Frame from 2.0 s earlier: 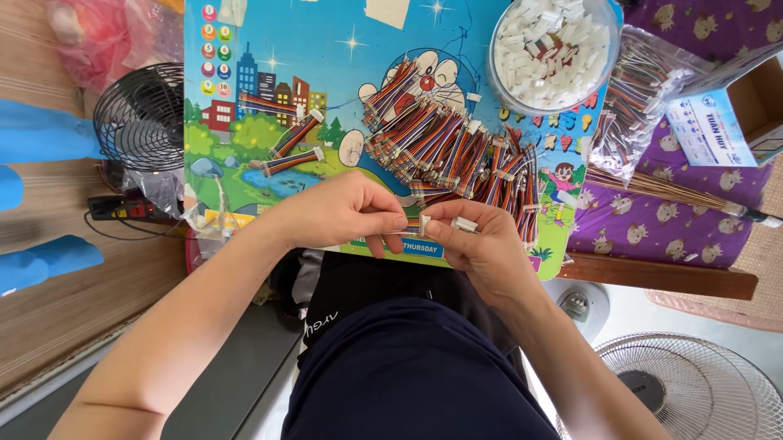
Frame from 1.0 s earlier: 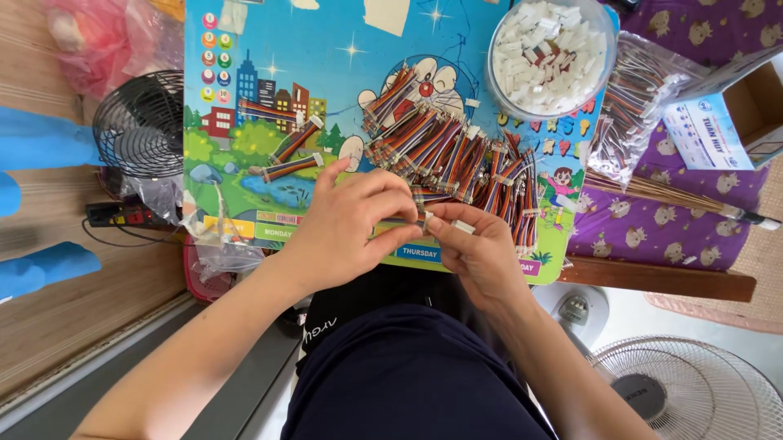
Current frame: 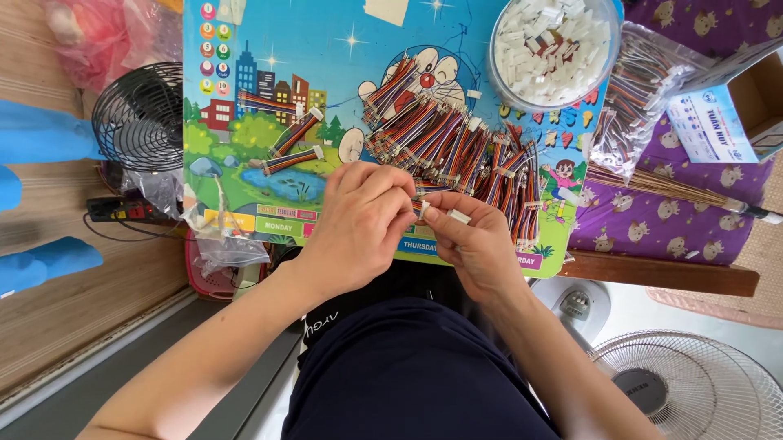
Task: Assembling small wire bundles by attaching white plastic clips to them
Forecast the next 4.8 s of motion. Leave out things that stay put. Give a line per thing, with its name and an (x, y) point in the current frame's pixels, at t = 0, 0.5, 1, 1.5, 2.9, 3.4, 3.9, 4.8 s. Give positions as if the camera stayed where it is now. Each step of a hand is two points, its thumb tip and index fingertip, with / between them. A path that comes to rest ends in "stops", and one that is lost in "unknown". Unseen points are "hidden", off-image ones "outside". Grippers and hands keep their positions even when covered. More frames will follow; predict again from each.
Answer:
multicolored wire bundle: (412, 209) (408, 213) (291, 154) stops
multicolored wire bundle: hidden hidden hidden hidden (404, 225) (405, 237) (393, 248) (383, 242)
handful of white plastic clips: (460, 216) (451, 220) (447, 232) (429, 203) hidden (472, 223) (477, 234) (486, 255)
white plastic clip: (423, 209) (416, 213) hidden hidden (324, 154) stops
left hand: (414, 215)/(399, 221) (414, 219)/(398, 222) (402, 156)/(391, 133) (406, 151)/(400, 157) (435, 209)/(437, 209) (429, 239)/(437, 232) (420, 250)/(425, 252) (413, 245)/(416, 250)
right hand: (425, 212)/(425, 206) (415, 214)/(415, 205) (428, 194)/(415, 199) (424, 159)/(403, 170) (446, 174)/(430, 177) (444, 215)/(431, 187) (440, 236)/(432, 221) (446, 240)/(435, 219)

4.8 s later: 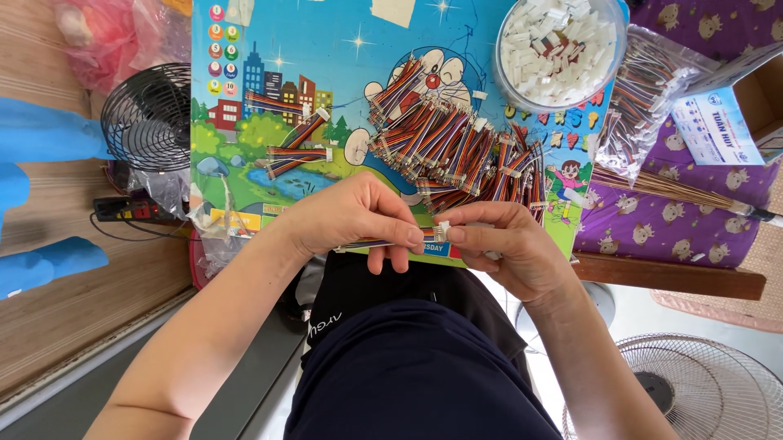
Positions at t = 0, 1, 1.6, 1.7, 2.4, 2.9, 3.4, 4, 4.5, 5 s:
multicolored wire bundle: (389, 241) (393, 242) (399, 238) (398, 237) (409, 234) (417, 226) (401, 221) (413, 219) (413, 215) (408, 211)
handful of white plastic clips: (492, 254) hidden hidden (484, 228) (469, 235) (467, 229) (470, 222) (472, 220) (465, 218) (452, 222)
white plastic clip: (443, 230) (444, 232) (445, 231) (443, 228) (432, 230) (430, 221) (434, 215) (436, 212) (431, 210) (420, 210)
left hand: (419, 243)/(422, 248) (422, 242)/(424, 247) (422, 239)/(429, 244) (424, 237)/(429, 243) (417, 236)/(422, 243) (417, 224)/(421, 238) (414, 198)/(411, 212) (421, 202)/(410, 218) (415, 212)/(409, 234) (406, 216)/(391, 231)
right hand: (452, 239)/(441, 218) (449, 240)/(443, 222) (453, 236)/(447, 221) (448, 235)/(445, 222) (430, 234)/(433, 223) (425, 225)/(429, 217) (430, 221)/(432, 212) (434, 222)/(435, 214) (426, 215)/(427, 207) (416, 216)/(417, 208)

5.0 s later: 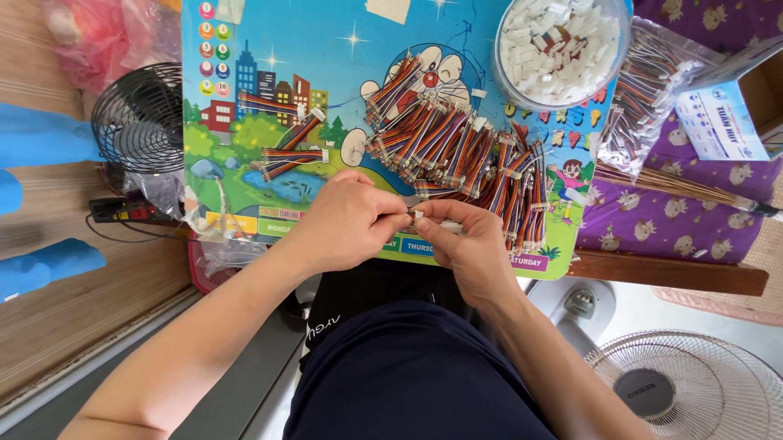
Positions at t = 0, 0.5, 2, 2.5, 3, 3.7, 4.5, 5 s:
multicolored wire bundle: (406, 219) (293, 123) stops
multicolored wire bundle: hidden hidden (434, 206) (421, 201) (401, 246) (412, 250) (416, 242) (414, 241)
handful of white plastic clips: (451, 226) hidden hidden (468, 227) (466, 229) (469, 229) stops
white plastic clip: (418, 216) (323, 118) stops
left hand: (405, 221)/(390, 236) (411, 156)/(403, 157) (438, 210)/(444, 210) (424, 204)/(436, 204) (423, 243)/(431, 242) (428, 254)/(435, 261) (420, 247)/(421, 253) (419, 241)/(423, 246)
right hand: (415, 221)/(415, 213) (427, 187)/(416, 191) (450, 184)/(433, 183) (454, 192)/(433, 174) (436, 208)/(431, 202) (432, 239)/(417, 223) (444, 241)/(437, 227) (440, 243)/(436, 229)

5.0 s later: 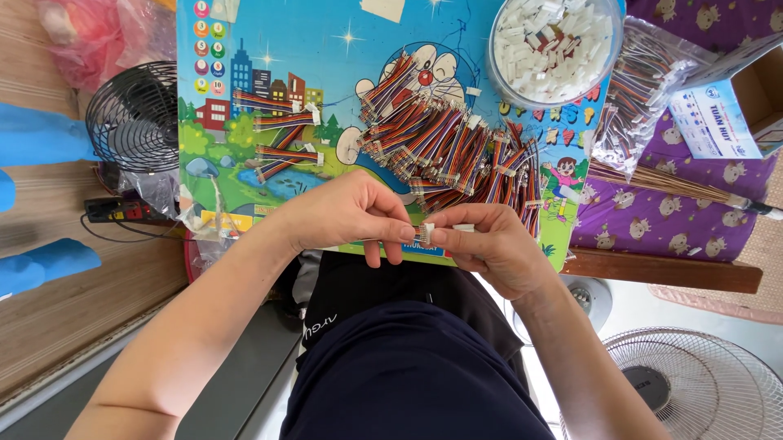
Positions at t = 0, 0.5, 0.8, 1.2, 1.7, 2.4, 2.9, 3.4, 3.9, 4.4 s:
multicolored wire bundle: (406, 236) (407, 230) (402, 221) (396, 216) (302, 137) stops
multicolored wire bundle: hidden hidden hidden hidden (428, 188) (418, 157) (414, 241) (409, 222) (414, 234) (408, 240)
handful of white plastic clips: (464, 229) (454, 233) (457, 225) (442, 222) hidden hidden (453, 229) (464, 226) hidden hidden
white plastic clip: (428, 230) (418, 228) (423, 219) (411, 214) (330, 126) stops
left hand: (411, 236)/(416, 242) (409, 235)/(412, 246) (402, 224)/(401, 245) (400, 225)/(398, 245) (416, 162)/(402, 146) (427, 192)/(431, 181) (445, 221)/(452, 220) (425, 220)/(431, 229) (423, 235)/(431, 239) (418, 244)/(416, 251)
right hand: (433, 239)/(429, 225) (417, 232)/(420, 221) (419, 225)/(423, 216) (408, 219)/(411, 211) (421, 190)/(409, 197) (412, 209)/(407, 209) (424, 190)/(417, 186) (453, 194)/(441, 189) (429, 227)/(415, 211) (442, 236)/(434, 221)

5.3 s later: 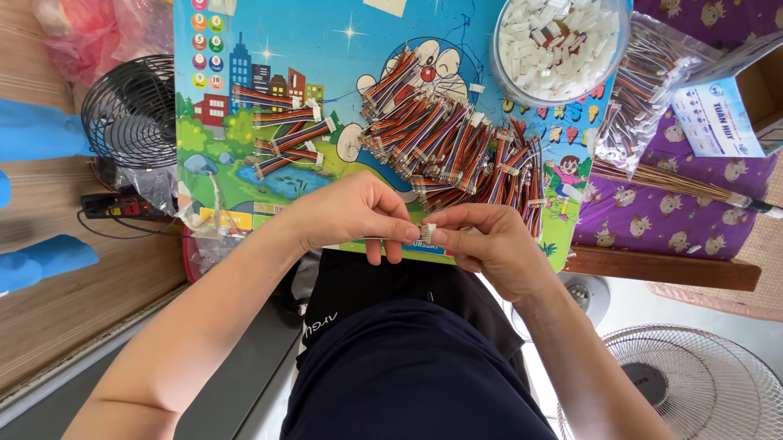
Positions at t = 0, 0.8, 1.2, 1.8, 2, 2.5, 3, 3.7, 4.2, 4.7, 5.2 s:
multicolored wire bundle: (407, 236) (407, 223) (402, 220) (283, 156) stops
multicolored wire bundle: hidden hidden hidden (433, 184) (423, 184) (429, 150) (415, 211) (421, 214) (420, 230) (416, 235) (415, 228)
handful of white plastic clips: (469, 230) (463, 227) (456, 227) (443, 219) (439, 216) hidden hidden (477, 225) (475, 239) (477, 246) (479, 237)
white plastic clip: (431, 231) (423, 220) (418, 219) (312, 136) stops
left hand: (416, 239)/(416, 243) (404, 223)/(406, 238) (408, 218)/(393, 235) (405, 161)/(396, 149) (400, 148)/(392, 152) (427, 185)/(437, 171) (439, 204)/(448, 204) (433, 213)/(439, 216) (433, 234)/(439, 242) (425, 243)/(430, 249) (427, 232)/(431, 239)
right hand: (432, 237)/(429, 221) (417, 223)/(419, 210) (413, 222)/(416, 208) (424, 193)/(414, 197) (426, 173)/(408, 179) (420, 202)/(415, 200) (455, 183)/(438, 185) (460, 203)/(448, 187) (445, 214)/(435, 200) (447, 228)/(434, 223) (453, 223)/(442, 211)

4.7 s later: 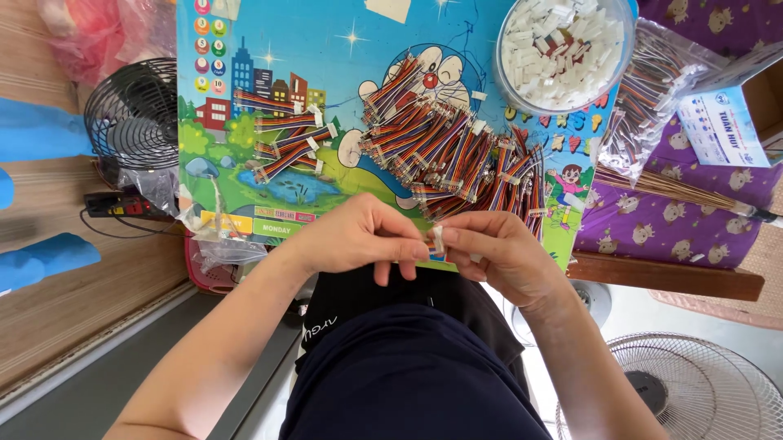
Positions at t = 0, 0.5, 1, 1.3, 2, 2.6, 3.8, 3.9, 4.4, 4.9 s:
multicolored wire bundle: (412, 248) (412, 241) (410, 237) (418, 228) (410, 224) (407, 224) (299, 161) stops
multicolored wire bundle: hidden hidden hidden hidden hidden hidden (431, 166) (421, 173) (418, 234) (419, 204)
handful of white plastic clips: (475, 257) (477, 248) (479, 239) (480, 234) (470, 234) (469, 234) hidden hidden hidden (469, 229)
white plastic clip: (438, 235) (442, 232) (437, 231) (437, 224) (427, 222) (426, 221) (330, 154) stops
left hand: (422, 254)/(428, 259) (424, 244)/(428, 250) (420, 244)/(426, 247) (420, 235)/(426, 245) (414, 225)/(418, 240) (412, 220)/(401, 241) (420, 208)/(425, 169) (424, 207)/(437, 196) (446, 227)/(455, 225) (426, 208)/(434, 212)
right hand: (445, 238)/(432, 233) (451, 233)/(440, 221) (444, 240)/(437, 225) (437, 229)/(439, 218) (422, 229)/(427, 218) (424, 225)/(427, 216) (413, 202)/(406, 197) (411, 216)/(403, 217) (460, 188)/(443, 196) (457, 214)/(443, 185)

